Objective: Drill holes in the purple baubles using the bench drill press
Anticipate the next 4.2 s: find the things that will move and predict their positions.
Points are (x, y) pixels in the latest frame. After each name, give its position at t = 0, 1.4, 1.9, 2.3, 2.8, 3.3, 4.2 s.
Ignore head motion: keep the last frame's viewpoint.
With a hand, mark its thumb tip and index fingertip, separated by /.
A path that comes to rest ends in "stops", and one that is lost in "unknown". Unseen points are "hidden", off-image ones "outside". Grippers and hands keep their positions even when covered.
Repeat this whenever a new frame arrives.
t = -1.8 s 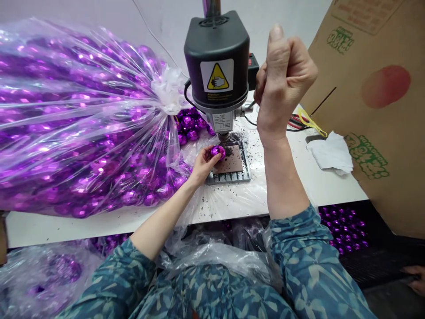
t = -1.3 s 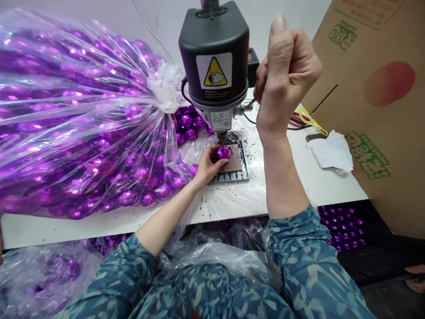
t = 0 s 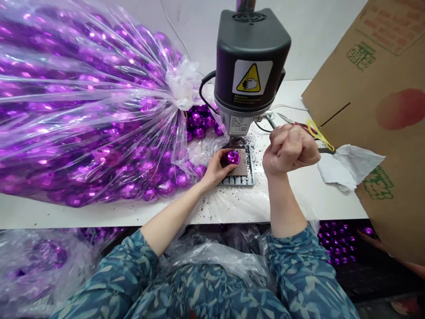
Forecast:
drill press feed lever: (274, 126) (276, 112) (277, 111) (278, 111) (279, 112) (278, 113) (275, 120)
purple bauble: hidden hidden hidden (225, 166) (225, 154) (232, 158) (233, 158)
left hand: (237, 165)/(231, 151) (203, 161)/(210, 152) (198, 156)/(203, 148) (235, 172)/(228, 159) (227, 155)/(225, 146) (236, 164)/(232, 150) (239, 164)/(235, 150)
right hand: (293, 135)/(289, 152) (333, 50)/(303, 104) (327, 53)/(304, 107) (328, 56)/(302, 106) (328, 59)/(303, 107) (327, 62)/(299, 109) (306, 116)/(290, 144)

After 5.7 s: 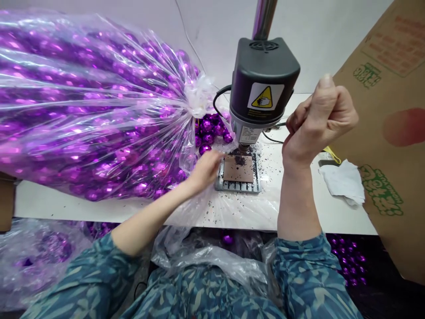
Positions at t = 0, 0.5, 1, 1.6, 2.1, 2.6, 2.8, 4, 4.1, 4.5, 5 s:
drill press feed lever: (286, 124) (286, 124) (285, 125) (286, 127) (286, 126) (284, 130) (283, 133) (286, 122) (285, 123) (287, 127) (288, 126)
purple bauble: (205, 151) (214, 148) (229, 163) (238, 165) (237, 164) (240, 165) (240, 165) (233, 234) (229, 242) hidden hidden
purple bauble: hidden hidden hidden hidden hidden hidden hidden hidden hidden (321, 224) (280, 209)
left hand: (219, 164)/(229, 159) (218, 151)/(214, 138) (233, 165)/(224, 157) (240, 172)/(237, 160) (242, 171)/(227, 162) (246, 172)/(236, 160) (246, 172)/(236, 160) (237, 247)/(242, 234) (224, 258)/(233, 249) (239, 223)/(245, 225) (300, 220)/(301, 211)
right hand: (331, 78)/(311, 119) (330, 79)/(311, 121) (330, 81)/(310, 122) (328, 87)/(307, 126) (327, 91)/(308, 128) (324, 104)/(307, 140) (318, 119)/(301, 152) (328, 69)/(314, 114) (332, 62)/(314, 115) (353, 78)/(309, 110) (326, 71)/(310, 114)

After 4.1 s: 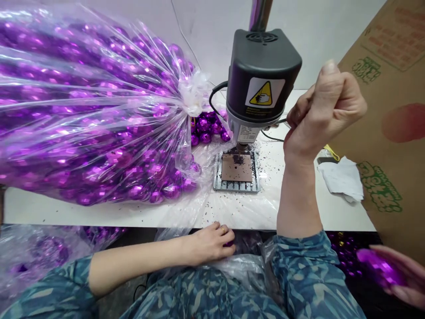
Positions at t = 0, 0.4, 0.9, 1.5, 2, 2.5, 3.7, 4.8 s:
drill press feed lever: (286, 120) (288, 125) (288, 123) (286, 122) (287, 121) (288, 121) (289, 122) (283, 130)
purple bauble: hidden (325, 227) (282, 212) (240, 198) (229, 190) (234, 186) (240, 164) (239, 163)
left hand: (223, 258)/(233, 249) (239, 223)/(245, 225) (300, 218)/(300, 209) (244, 203)/(239, 180) (234, 195)/(227, 172) (236, 193)/(229, 172) (240, 171)/(234, 157) (240, 172)/(235, 158)
right hand: (340, 50)/(317, 110) (364, 68)/(311, 105) (331, 62)/(312, 110) (350, 48)/(316, 107) (348, 61)/(317, 110) (350, 66)/(316, 112) (348, 72)/(311, 115) (315, 127)/(300, 155)

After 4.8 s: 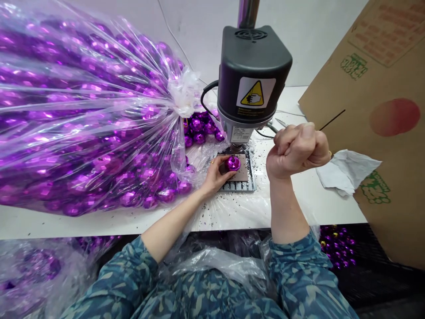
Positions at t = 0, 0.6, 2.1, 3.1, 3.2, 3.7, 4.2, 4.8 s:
drill press feed lever: (275, 130) (273, 137) (281, 111) (282, 114) (282, 114) (281, 114) (281, 115) (274, 130)
purple bauble: hidden hidden hidden (225, 161) (225, 159) (230, 160) (233, 163) (233, 164)
left hand: (236, 172)/(230, 158) (237, 172)/(230, 158) (207, 138)/(202, 130) (226, 161)/(220, 153) (227, 161)/(220, 153) (233, 168)/(227, 155) (238, 172)/(232, 157) (238, 171)/(231, 157)
right hand: (306, 127)/(293, 154) (289, 147)/(291, 165) (322, 38)/(309, 92) (355, 26)/(311, 92) (350, 37)/(312, 91) (349, 30)/(311, 92) (343, 38)/(308, 94) (310, 120)/(294, 151)

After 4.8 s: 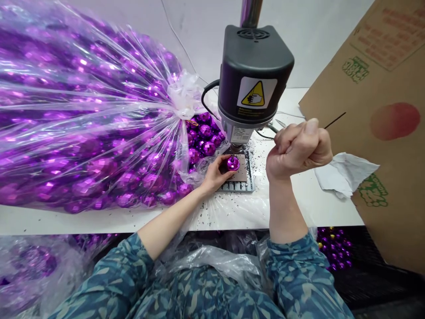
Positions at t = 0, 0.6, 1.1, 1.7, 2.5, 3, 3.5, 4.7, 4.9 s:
drill press feed lever: (275, 130) (274, 135) (279, 124) (279, 122) (281, 126) (282, 125) (283, 125) (276, 134) (275, 136)
purple bauble: (233, 164) (233, 163) (230, 173) hidden hidden hidden hidden hidden hidden
left hand: (237, 171)/(231, 156) (237, 172)/(229, 158) (236, 180)/(228, 168) (214, 167)/(225, 164) (226, 171)/(222, 159) (231, 165)/(224, 156) (229, 164)/(223, 155) (237, 170)/(230, 156) (237, 170)/(229, 157)
right hand: (312, 121)/(295, 153) (293, 146)/(292, 163) (327, 63)/(307, 119) (337, 63)/(309, 116) (326, 81)/(301, 122) (326, 86)/(301, 125) (326, 87)/(303, 124) (302, 135)/(287, 157) (295, 142)/(287, 161)

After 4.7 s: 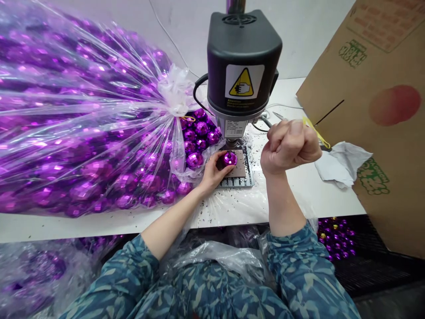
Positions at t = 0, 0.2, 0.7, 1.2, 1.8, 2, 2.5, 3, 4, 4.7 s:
drill press feed lever: (270, 126) (269, 127) (271, 118) (270, 117) (272, 116) (272, 117) (274, 117) (272, 118) (270, 127) (272, 114)
purple bauble: (230, 159) (230, 159) (229, 161) (222, 241) hidden hidden hidden hidden hidden hidden
purple bauble: (195, 160) (195, 160) (195, 160) (195, 160) (207, 154) (227, 163) (225, 155) (229, 160) (230, 160) (229, 183)
left hand: (235, 166)/(227, 152) (235, 166)/(227, 153) (233, 165)/(224, 154) (230, 219)/(232, 209) (217, 160)/(215, 151) (221, 156)/(222, 152) (229, 159)/(220, 149) (235, 167)/(227, 154) (236, 166)/(226, 154) (237, 190)/(231, 178)
right hand: (295, 125)/(282, 149) (288, 132)/(283, 153) (319, 72)/(292, 121) (329, 68)/(299, 111) (316, 67)/(294, 115) (317, 70)/(293, 116) (315, 76)/(292, 119) (318, 76)/(290, 119) (293, 128)/(284, 151) (323, 38)/(302, 105)

